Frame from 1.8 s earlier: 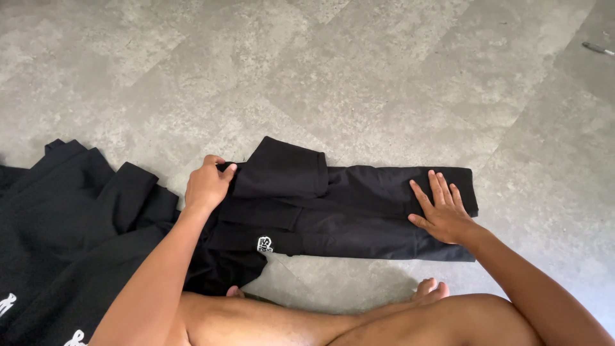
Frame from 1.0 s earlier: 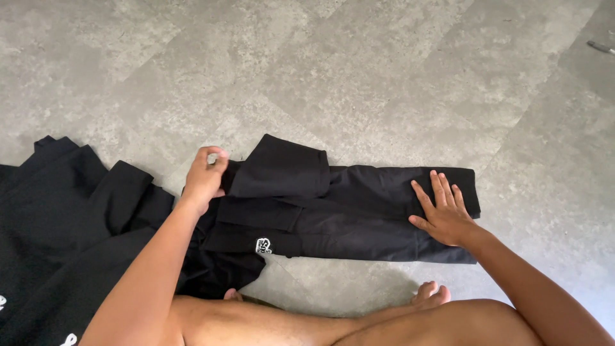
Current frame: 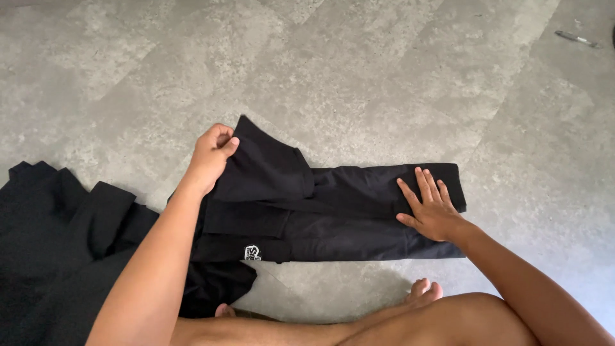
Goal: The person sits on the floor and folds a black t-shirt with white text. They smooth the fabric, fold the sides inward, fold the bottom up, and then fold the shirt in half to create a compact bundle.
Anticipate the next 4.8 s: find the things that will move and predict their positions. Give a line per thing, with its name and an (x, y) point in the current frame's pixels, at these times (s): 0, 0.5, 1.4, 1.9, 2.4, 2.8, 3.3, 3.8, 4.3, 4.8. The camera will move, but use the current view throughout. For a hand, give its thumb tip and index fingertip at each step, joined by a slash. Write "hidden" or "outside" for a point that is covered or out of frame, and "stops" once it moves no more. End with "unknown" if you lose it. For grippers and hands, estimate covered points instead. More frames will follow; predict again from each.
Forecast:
left hand: (234, 142)/(235, 139) (227, 212)/(215, 208) (301, 226)/(302, 183) (309, 220)/(318, 181) (306, 230)/(307, 186) (311, 232)/(307, 187) (294, 225)/(283, 177) (227, 174)/(227, 166) (212, 171)/(212, 163) (292, 213)/(285, 173)
right hand: (394, 215)/(398, 182) (394, 217)/(399, 184) (405, 216)/(404, 183) (405, 217)/(402, 185) (410, 208)/(405, 185) (340, 215)/(333, 181) (419, 196)/(431, 167) (418, 198)/(430, 169) (418, 197)/(429, 168) (423, 192)/(431, 166)

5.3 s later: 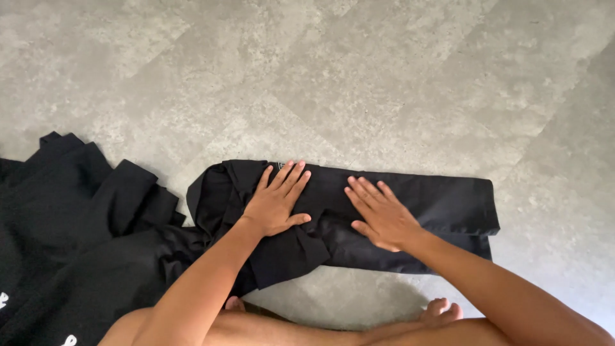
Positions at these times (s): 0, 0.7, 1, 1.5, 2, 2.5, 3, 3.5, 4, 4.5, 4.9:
left hand: (312, 220)/(309, 174) (292, 228)/(297, 183) (245, 227)/(247, 191) (244, 278)/(273, 250) (276, 302)/(269, 245) (238, 196)/(232, 180) (248, 203)/(241, 189) (247, 200)/(241, 192) (292, 227)/(287, 184) (286, 224)/(281, 185) (286, 221)/(282, 184)
right hand: (351, 225)/(346, 191) (455, 221)/(468, 186) (434, 215)/(450, 178) (310, 240)/(283, 239) (303, 232)/(308, 233) (292, 218)/(303, 194) (314, 197)/(319, 190) (314, 197)/(324, 201) (298, 206)/(304, 176) (371, 204)/(376, 176) (467, 221)/(483, 191)

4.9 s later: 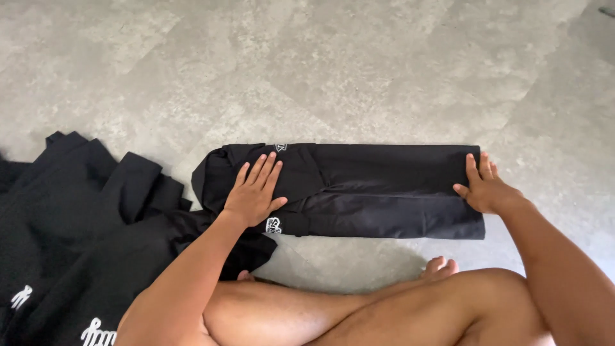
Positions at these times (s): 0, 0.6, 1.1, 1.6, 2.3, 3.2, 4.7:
black collared shirt with white logos: (338, 190) (337, 189) (335, 188) (335, 189) (305, 189) stops
left hand: (286, 198)/(279, 163) (329, 195)/(328, 170) (335, 196)/(327, 170) (384, 223)/(373, 186) (358, 186)/(335, 157) (383, 204)/(386, 173) (359, 200)/(358, 198)
right hand: (457, 185)/(471, 156) (463, 189)/(483, 190) (451, 186)/(465, 185) (457, 171)/(462, 168) (366, 212)/(368, 195) (377, 240)/(376, 236) (409, 185)/(412, 197)

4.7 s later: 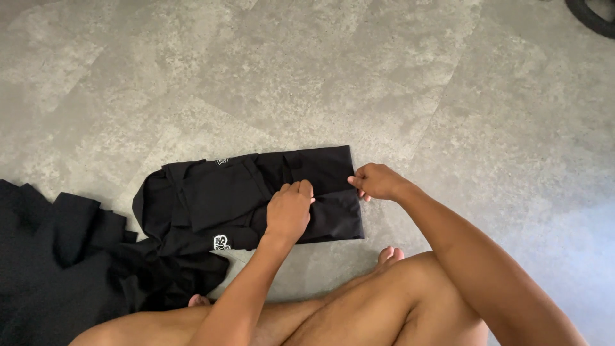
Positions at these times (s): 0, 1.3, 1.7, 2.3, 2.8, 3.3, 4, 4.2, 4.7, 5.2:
black collared shirt with white logos: (252, 200) (297, 199) (299, 200) (298, 203) (298, 205) (298, 204) (294, 201) (293, 200) (287, 199) (272, 206)
left hand: (308, 202)/(306, 201) (332, 198)/(321, 166) (316, 212)/(303, 184) (302, 234)/(288, 195) (283, 225)/(281, 206) (252, 197)/(244, 175) (256, 174)/(248, 176) (251, 172)/(246, 178) (247, 174)/(232, 169) (292, 207)/(260, 173)
right hand: (351, 181)/(356, 192) (340, 175)/(352, 168) (299, 198)/(302, 185) (284, 198)/(291, 191) (273, 201)/(278, 193) (261, 212)/(265, 202) (263, 266)/(264, 220) (286, 251)/(273, 246) (270, 262)/(268, 253) (282, 269)/(276, 268)

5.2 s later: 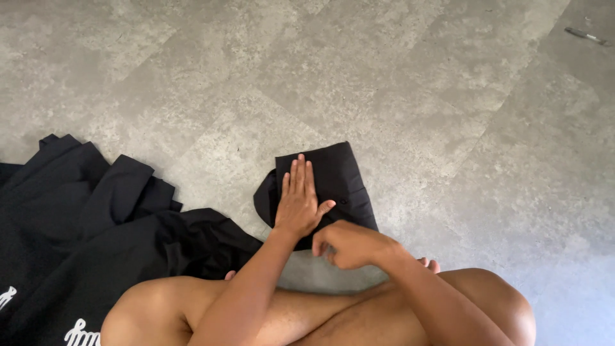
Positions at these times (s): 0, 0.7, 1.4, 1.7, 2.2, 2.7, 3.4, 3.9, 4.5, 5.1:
black collared shirt with white logos: (317, 198) (283, 183) (289, 188) (296, 203) (302, 206) stops
left hand: (337, 202)/(309, 165) (304, 184)/(273, 153) (316, 199)/(286, 158) (322, 223)/(303, 170) (323, 222)/(307, 172) (319, 215)/(307, 172) (318, 215)/(289, 166) (321, 216)/(287, 167) (323, 213)/(287, 169) (309, 197)/(290, 170)
right hand: (326, 257)/(319, 256) (339, 218)/(346, 197) (340, 237)/(347, 205) (350, 176)/(345, 147) (347, 166)/(352, 160) (302, 199)/(316, 168) (313, 194)/(327, 162) (315, 191)/(334, 163) (319, 187)/(352, 159) (321, 193)/(333, 183)

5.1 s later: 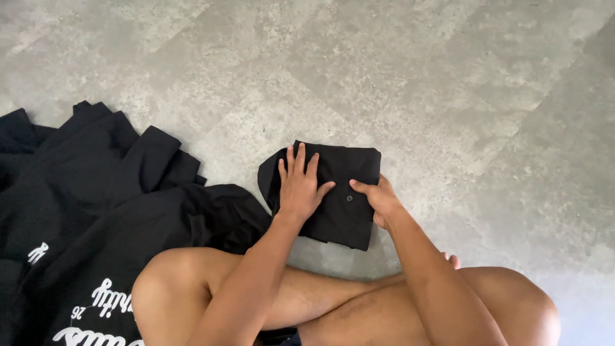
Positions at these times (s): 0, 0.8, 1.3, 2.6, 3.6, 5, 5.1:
black collared shirt with white logos: (324, 193) (339, 168) (325, 182) (326, 181) (326, 187) outside outside
left hand: (333, 183)/(316, 155) (276, 142)/(317, 146) (284, 150)/(276, 151) (281, 161)/(281, 171) (297, 168)/(282, 175) outside outside
right hand: (347, 180)/(358, 172) (337, 206)/(316, 195) (324, 203)/(321, 192) (367, 151)/(365, 156) (347, 167)/(352, 170) outside outside

